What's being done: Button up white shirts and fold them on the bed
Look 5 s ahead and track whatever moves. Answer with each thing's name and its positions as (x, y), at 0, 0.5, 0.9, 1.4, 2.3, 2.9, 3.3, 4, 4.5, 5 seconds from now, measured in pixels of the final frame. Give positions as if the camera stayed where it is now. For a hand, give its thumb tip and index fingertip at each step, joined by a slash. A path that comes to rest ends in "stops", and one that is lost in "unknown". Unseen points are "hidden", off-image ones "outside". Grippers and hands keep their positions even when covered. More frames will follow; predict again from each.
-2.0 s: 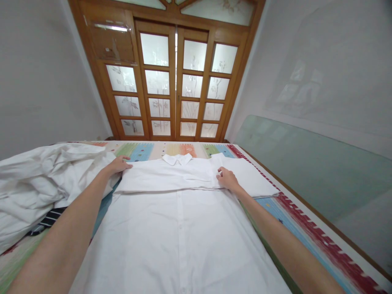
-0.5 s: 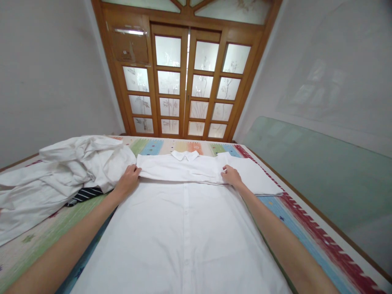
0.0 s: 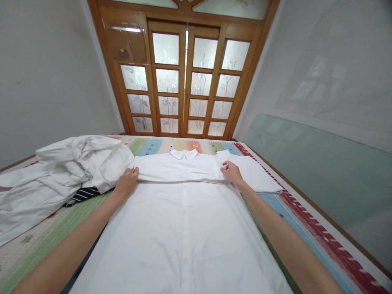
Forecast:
left hand: (132, 177)/(139, 174) (134, 176)/(137, 176) (132, 180)/(136, 180) (132, 177)/(136, 171) (131, 186)/(140, 175) (135, 178)/(135, 175) (137, 172)/(135, 172) (131, 187)/(142, 177) (149, 165)/(150, 161) (142, 161)/(145, 160)
right hand: (222, 169)/(222, 166) (223, 172)/(222, 168) (222, 173)/(220, 168) (225, 171)/(223, 167) (226, 175)/(223, 174) (226, 175)/(223, 174) (226, 171)/(222, 170) (227, 165)/(223, 165) (222, 166)/(221, 163) (224, 168)/(220, 164)

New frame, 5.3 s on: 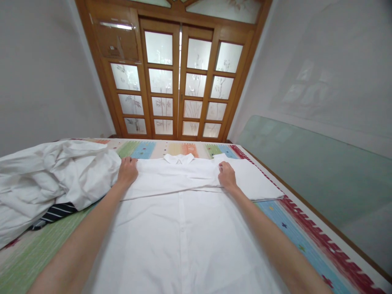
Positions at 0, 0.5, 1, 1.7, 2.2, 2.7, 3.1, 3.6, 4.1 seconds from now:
left hand: (134, 165)/(137, 161) (155, 168)/(154, 169) (160, 176)/(158, 168) (149, 176)/(144, 167) (147, 180)/(144, 174) (166, 205)/(163, 189) (173, 258)/(182, 225) outside (135, 254)/(136, 223)
right hand: (222, 169)/(218, 167) (199, 171)/(197, 167) (197, 178)/(199, 169) (203, 176)/(205, 169) (204, 180)/(205, 172) (195, 206)/(194, 190) (192, 256)/(181, 229) outside (227, 252)/(223, 221)

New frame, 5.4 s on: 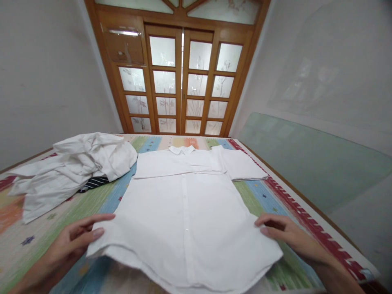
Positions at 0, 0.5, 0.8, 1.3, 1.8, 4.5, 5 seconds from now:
white button-up shirt: (185, 203) (181, 180) (181, 178) (181, 181) (181, 183) (180, 188) (180, 179)
left hand: (104, 230)/(110, 218) (129, 175)/(126, 174) (127, 165)/(126, 170) (138, 170)/(135, 174) (140, 173)/(137, 175) (132, 161)/(131, 167) (139, 158)/(137, 161)
right hand: (261, 228)/(256, 227) (246, 172)/(243, 168) (228, 163)/(231, 162) (224, 167)/(223, 167) (227, 175)/(227, 177) (232, 162)/(232, 165) (221, 157)/(221, 155)

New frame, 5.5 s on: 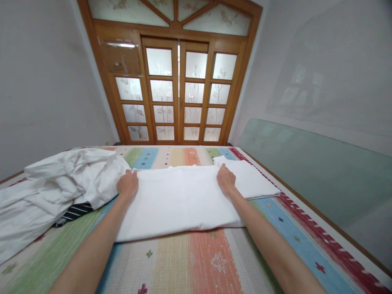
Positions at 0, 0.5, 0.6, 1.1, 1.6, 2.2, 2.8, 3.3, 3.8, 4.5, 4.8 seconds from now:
left hand: (135, 171)/(131, 175) (136, 173)/(132, 178) (135, 173)/(131, 178) (135, 175)/(134, 173) (180, 193)/(183, 187) (160, 210)/(161, 196) (143, 219)/(146, 201) (181, 209)/(181, 195) (190, 182)/(187, 174) (186, 184)/(181, 175) (171, 182)/(167, 175)
right hand: (224, 170)/(222, 169) (224, 173)/(222, 172) (223, 173)/(222, 171) (222, 172)/(221, 170) (175, 210)/(174, 193) (199, 215)/(197, 196) (217, 208)/(221, 192) (192, 223)/(190, 203) (194, 255)/(187, 223) (198, 203)/(198, 191) (209, 183)/(215, 175)

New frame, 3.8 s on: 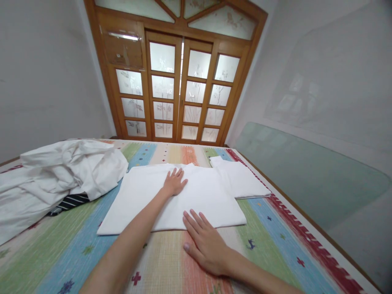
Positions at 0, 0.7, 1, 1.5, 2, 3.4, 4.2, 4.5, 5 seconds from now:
white button-up shirt: (174, 196) (174, 196) (174, 196) (174, 196) (174, 196) (172, 198) (183, 207) stops
left hand: (186, 179)/(183, 172) (182, 181)/(177, 173) (167, 179)/(163, 172) (137, 179)/(133, 173) (177, 202)/(173, 188) (178, 233)/(182, 226) (142, 209)/(145, 213) (140, 199)/(142, 203) (147, 204)/(141, 212)
right hand: (186, 247)/(182, 218) (193, 200)/(193, 188) (205, 181)/(211, 175) (206, 182)/(211, 175) (180, 187)/(181, 179) (175, 169)/(176, 167) (200, 184)/(201, 177) (206, 188)/(209, 180) (202, 186)/(205, 179)

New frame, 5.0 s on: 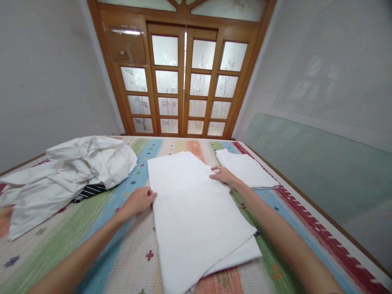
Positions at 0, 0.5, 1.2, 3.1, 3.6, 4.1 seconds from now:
white button-up shirt: (189, 195) (181, 193) (181, 193) (188, 192) (187, 191) (186, 189)
right hand: (208, 178)/(210, 171) (211, 184)/(210, 167) (209, 179)/(205, 168) (210, 166)/(211, 167) (217, 182)/(214, 179) (212, 197)/(211, 184)

